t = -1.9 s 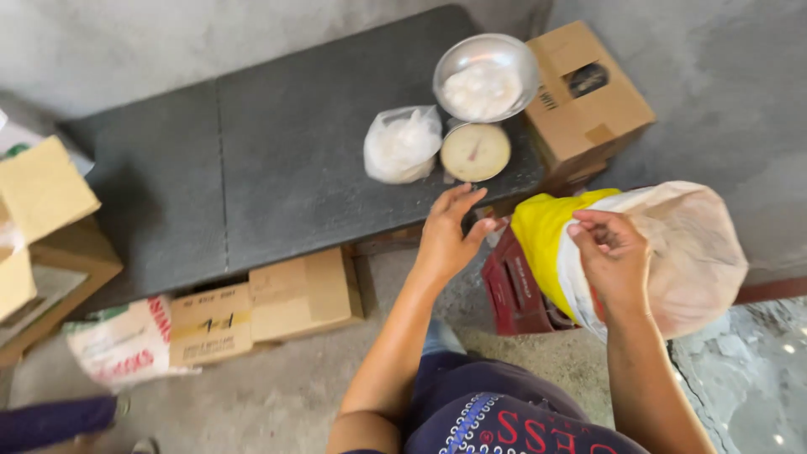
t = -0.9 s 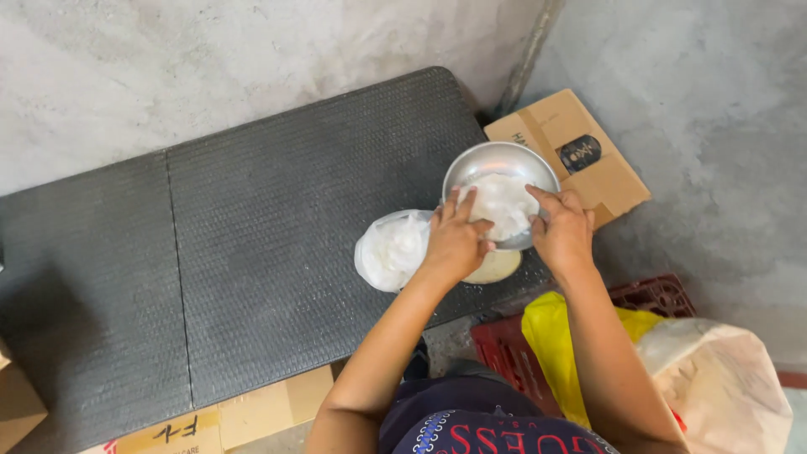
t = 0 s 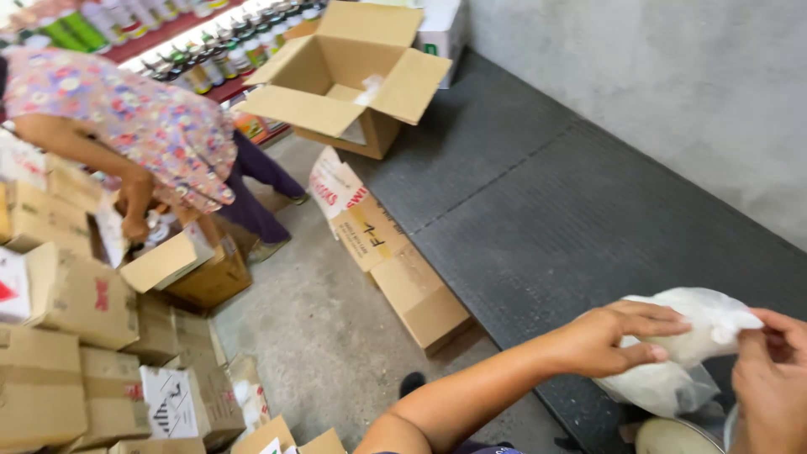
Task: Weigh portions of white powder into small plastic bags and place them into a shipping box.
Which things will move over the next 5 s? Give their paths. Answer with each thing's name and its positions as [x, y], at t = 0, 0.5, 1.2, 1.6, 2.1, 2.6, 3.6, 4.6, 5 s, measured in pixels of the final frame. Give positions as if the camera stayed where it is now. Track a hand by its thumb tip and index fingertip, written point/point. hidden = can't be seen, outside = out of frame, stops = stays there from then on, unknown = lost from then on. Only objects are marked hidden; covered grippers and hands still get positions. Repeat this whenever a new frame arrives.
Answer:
small plastic bag of white powder: [694, 324] [456, 244] [358, 188] [365, 137] [374, 95] [396, 134] [351, 96] [359, 99] [359, 99]
left hand: [663, 358]/[681, 331] [431, 265]/[442, 241] [342, 207]/[346, 188] [345, 143]/[351, 127] [357, 93]/[366, 88] [388, 126]/[391, 128] [365, 101]/[360, 79] [439, 232]/[461, 194] [483, 293]/[516, 266]
right hand: [753, 322]/[755, 322] [490, 222]/[493, 219] [377, 172]/[378, 167] [386, 128]/[386, 126] [396, 93]/[398, 86] [414, 132]/[410, 130] [385, 112]/[394, 100] [444, 237]/[467, 219] [477, 299]/[505, 292]

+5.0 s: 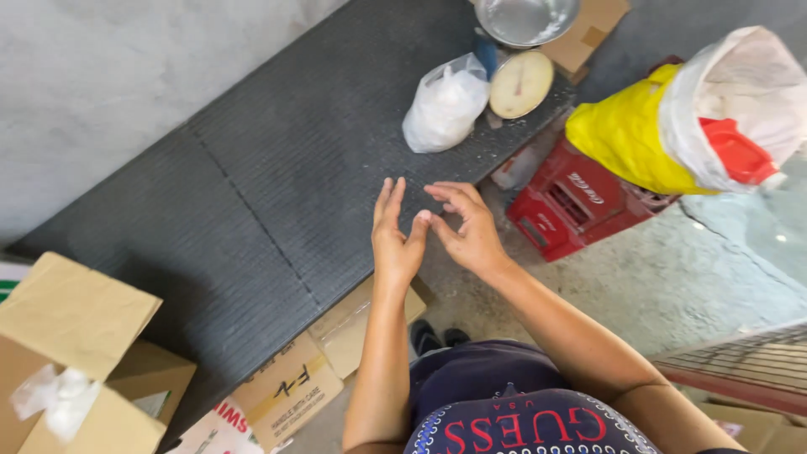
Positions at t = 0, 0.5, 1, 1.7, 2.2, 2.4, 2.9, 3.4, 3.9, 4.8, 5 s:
thin translucent plastic bag with handles: hidden hidden hidden [463, 113] [468, 102] [469, 88] [455, 73] [490, 63] [471, 76] [451, 86] [442, 106]
left hand: [424, 214]/[400, 179] [465, 170]/[455, 141] [471, 104]/[467, 82] [459, 123]/[462, 121] [439, 87]/[441, 85] [428, 79]/[433, 79] [414, 86]/[415, 87] [500, 76]/[493, 74] [465, 82]/[469, 83] [431, 66]/[432, 71] [421, 88]/[430, 87]
right hand: [431, 219]/[428, 190] [476, 160]/[478, 135] [490, 133]/[483, 109] [490, 139]/[481, 118] [500, 110]/[493, 83] [499, 106]/[491, 78] [501, 76]/[496, 75] [507, 63]/[504, 62] [477, 66]/[472, 40] [475, 67]/[475, 50] [458, 113]/[457, 108]

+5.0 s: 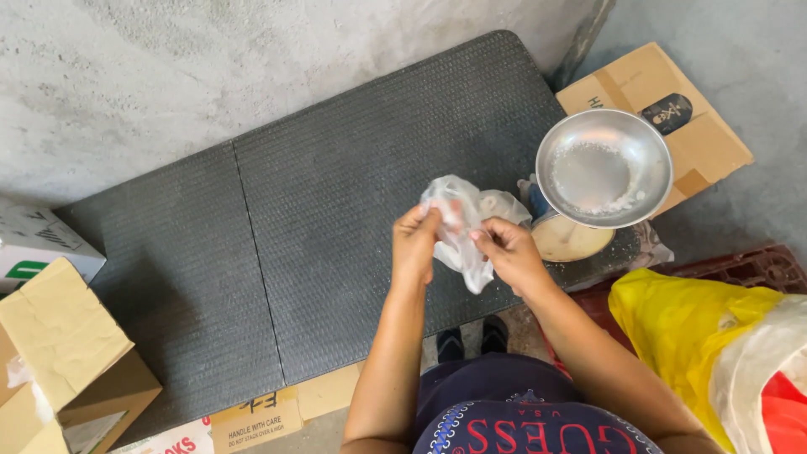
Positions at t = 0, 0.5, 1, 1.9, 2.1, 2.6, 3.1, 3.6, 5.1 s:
thin translucent plastic bag with handles: [456, 230] [517, 192] [663, 166] [618, 155] [616, 159] [616, 167] [615, 176] stops
red plastic scoop: [784, 411] [784, 411] [784, 411] [784, 411] [784, 411] [784, 411] [784, 411] [775, 415] [751, 361]
left hand: [437, 209]/[448, 208] [456, 182]/[471, 175] [586, 166]/[604, 158] [566, 173]/[583, 149] [556, 166]/[573, 135] [583, 211]/[594, 157] [640, 275]/[665, 229] [722, 379]/[757, 344] [747, 351]/[741, 325]
right hand: [473, 239]/[475, 231] [585, 152]/[570, 149] [772, 113]/[752, 112] [648, 176]/[685, 122] [644, 188]/[682, 130] [649, 204]/[658, 147] [621, 287]/[668, 242] [783, 433]/outside [766, 384]/[782, 383]

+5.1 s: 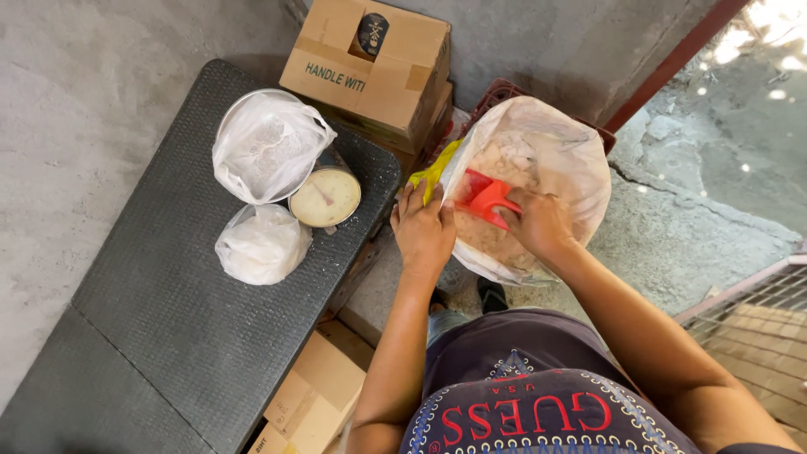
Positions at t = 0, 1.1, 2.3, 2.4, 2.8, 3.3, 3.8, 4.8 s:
red plastic scoop: [492, 199] [342, 182] [174, 179] [206, 176] [462, 187] [512, 271] [512, 271] [458, 184]
yellow and white sack of powder: [523, 192] [523, 192] [523, 192] [523, 192] [523, 192] [501, 196] [475, 198] [490, 196]
left hand: [449, 205]/[439, 187] [275, 199]/[249, 178] [237, 187]/[200, 159] [236, 183]/[198, 157] [378, 172]/[364, 147] [447, 218]/[427, 199] [393, 225]/[388, 231] [425, 200]/[417, 208]
right hand: [499, 211]/[511, 201] [395, 164]/[408, 143] [291, 159]/[293, 139] [325, 154]/[338, 136] [539, 179]/[556, 178] [568, 175]/[594, 154] [539, 179]/[542, 183] [514, 190]/[530, 180]

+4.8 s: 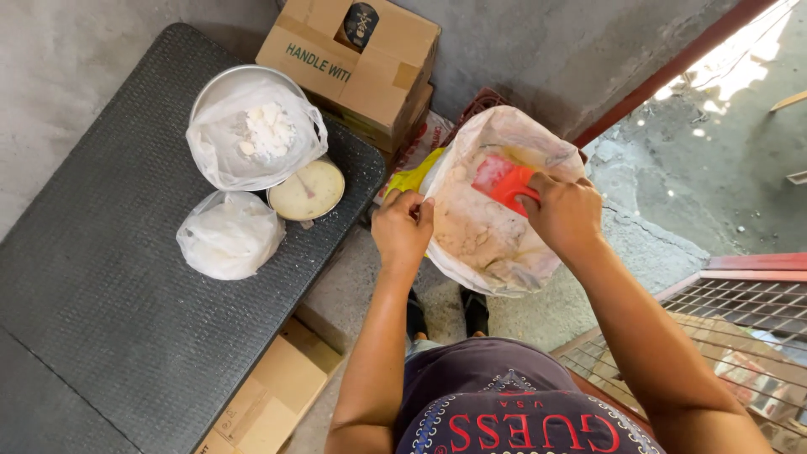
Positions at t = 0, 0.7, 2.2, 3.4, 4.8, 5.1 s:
red plastic scoop: [508, 184] [501, 188] [130, 230] [223, 254] [524, 202] [512, 189]
left hand: [430, 200]/[421, 208] [437, 201]/[432, 205] [251, 201]/[219, 180] [313, 203]/[294, 180] [435, 239]/[428, 195] [439, 241]/[431, 198]
right hand: [518, 197]/[534, 189] [495, 202]/[501, 191] [329, 148]/[339, 124] [410, 165]/[422, 154] [520, 210]/[529, 203] [510, 204]/[523, 198]

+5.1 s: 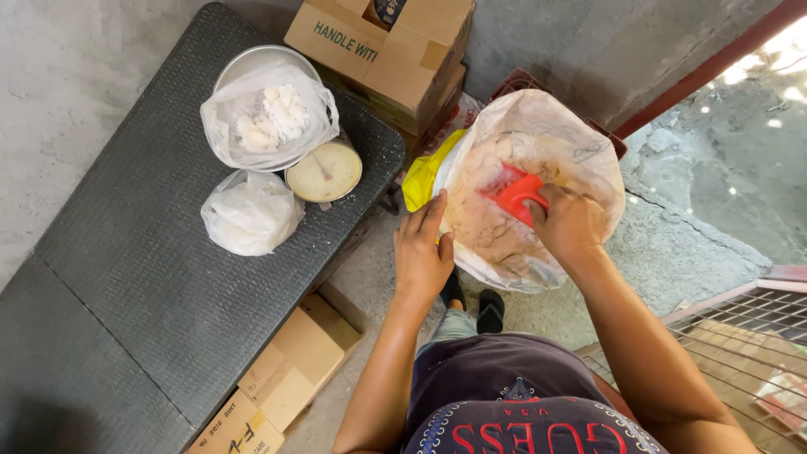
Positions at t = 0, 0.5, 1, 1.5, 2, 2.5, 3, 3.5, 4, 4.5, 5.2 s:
red plastic scoop: [517, 195] [500, 198] [508, 206] [542, 227] [502, 200] [296, 143] [256, 138] [457, 143] [563, 183] [503, 186] [529, 224]
left hand: [449, 237]/[442, 193] [452, 237]/[442, 191] [455, 239]/[448, 195] [456, 243]/[443, 208] [378, 230]/[359, 201] [302, 200]/[297, 183] [290, 194]/[283, 177] [393, 201]/[386, 180] [459, 221]/[442, 197] [461, 238]/[443, 219] [451, 237]/[442, 219]
right hand: [529, 202]/[544, 196] [512, 211]/[525, 203] [527, 221]/[540, 209] [569, 244]/[582, 232] [540, 216]/[556, 198] [316, 153]/[325, 130] [273, 146]/[276, 127] [489, 150]/[508, 132] [588, 187]/[600, 170] [521, 198]/[523, 193] [542, 226]/[541, 209]

